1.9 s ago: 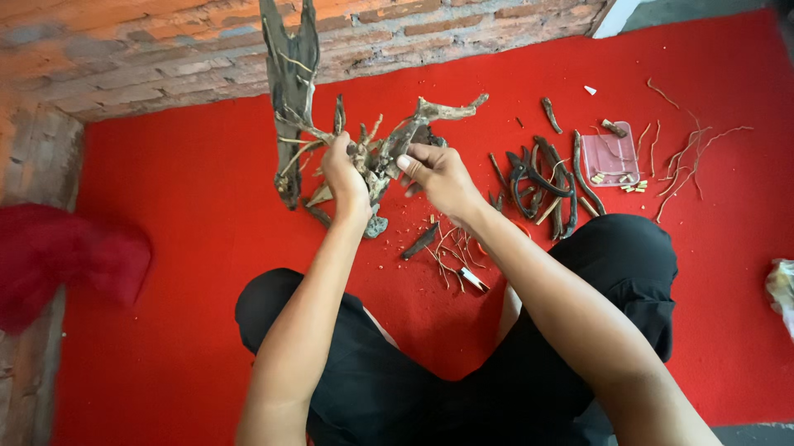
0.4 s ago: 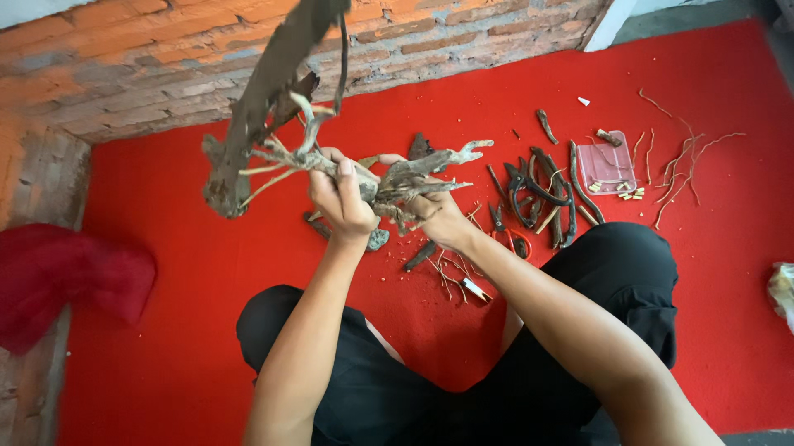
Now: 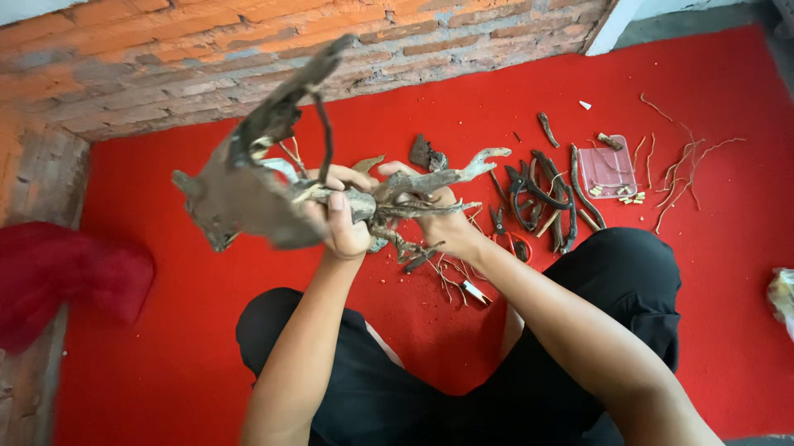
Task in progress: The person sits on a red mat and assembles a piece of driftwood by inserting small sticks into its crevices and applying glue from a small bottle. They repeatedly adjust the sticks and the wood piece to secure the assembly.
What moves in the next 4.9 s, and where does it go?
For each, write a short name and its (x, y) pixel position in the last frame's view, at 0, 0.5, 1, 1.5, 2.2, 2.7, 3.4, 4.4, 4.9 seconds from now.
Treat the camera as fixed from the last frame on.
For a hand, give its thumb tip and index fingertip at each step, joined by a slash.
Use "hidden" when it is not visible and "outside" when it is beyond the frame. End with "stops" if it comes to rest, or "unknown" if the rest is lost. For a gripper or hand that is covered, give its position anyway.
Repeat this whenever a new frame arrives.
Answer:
branching driftwood assembly: (325, 196) (319, 203) (340, 173) (350, 175) (361, 177) (360, 173) (369, 156) (376, 191) (371, 196)
left hand: (344, 187)/(353, 190) (331, 200)/(328, 189) (327, 163)/(334, 170) (340, 157)/(352, 160) (363, 157)/(375, 153) (364, 153)/(374, 156) (366, 158)/(384, 163) (379, 188)/(394, 190) (374, 192)/(389, 195)
right hand: (391, 194)/(381, 165) (383, 195)/(369, 177) (401, 188)/(403, 197) (400, 184)/(393, 178) (396, 185)/(398, 161) (392, 183)/(396, 157) (390, 181)/(390, 179) (390, 207)/(393, 216) (387, 213)/(392, 193)

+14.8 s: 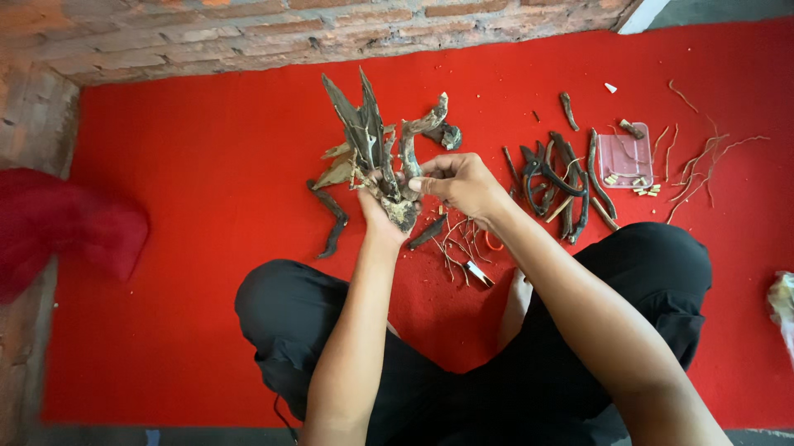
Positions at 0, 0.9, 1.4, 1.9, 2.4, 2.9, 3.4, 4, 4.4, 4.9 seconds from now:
branching driftwood assembly: (385, 168) (372, 172) (370, 171) (363, 166) (355, 162) (358, 163) (359, 162) (357, 165) (360, 160) (368, 160)
left hand: (381, 171)/(399, 175) (383, 161)/(391, 167) (385, 153)/(392, 159) (382, 154)/(384, 160) (375, 159)/(368, 162) (381, 160)/(374, 163) (380, 158)/(374, 162) (372, 150)/(370, 152) (370, 150)/(377, 161) (371, 155)/(378, 161)
right hand: (413, 185)/(415, 174) (414, 187)/(414, 170) (420, 181)/(421, 162) (438, 190)/(432, 167) (441, 196)/(434, 180) (425, 185)/(428, 172) (425, 182)/(428, 174) (430, 185)/(427, 167) (431, 182)/(426, 162) (416, 196)/(412, 164)

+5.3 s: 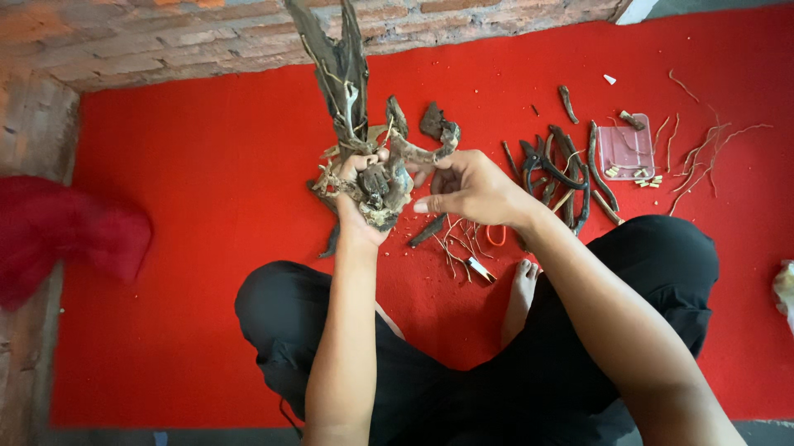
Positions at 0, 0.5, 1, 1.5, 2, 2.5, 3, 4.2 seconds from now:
branching driftwood assembly: (366, 161) (369, 157) (346, 156) (344, 160) (348, 162) (369, 156) (376, 156) (381, 163)
left hand: (370, 150)/(377, 151) (385, 161)/(389, 155) (364, 160)/(351, 147) (371, 159)/(359, 150) (366, 159)/(355, 154) (394, 156)/(385, 153) (382, 151)/(415, 153) (386, 146)/(409, 154)
right hand: (419, 209)/(414, 183) (441, 181)/(430, 157) (511, 112)/(512, 94) (472, 164)/(455, 148) (467, 161)/(452, 161) (482, 162)/(466, 168) (487, 157)/(469, 162) (480, 152)/(467, 141)

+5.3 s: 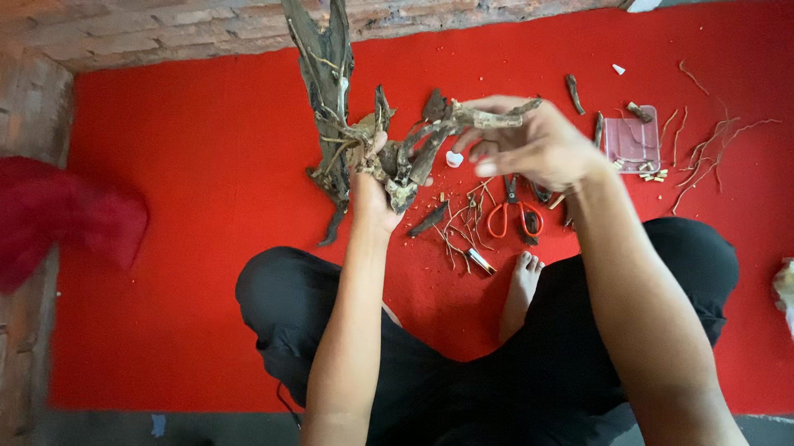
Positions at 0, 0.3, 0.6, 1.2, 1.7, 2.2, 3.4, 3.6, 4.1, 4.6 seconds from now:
left hand: (378, 131)/(387, 141) (381, 127)/(390, 140) (384, 133)/(393, 145) (387, 139)/(399, 148) (377, 137)/(386, 149) (386, 145)/(399, 153) (377, 144)/(391, 155) (379, 145)/(391, 156) (378, 149)/(396, 157) (359, 145)/(374, 156)
right hand: (483, 175)/(461, 127) (421, 164)/(416, 155) (416, 172)/(414, 177) (419, 173)/(425, 175) (418, 171)/(423, 168) (429, 171)/(425, 151) (417, 163)/(416, 149) (418, 162)/(415, 150) (417, 159)/(415, 148) (466, 128)/(465, 125)

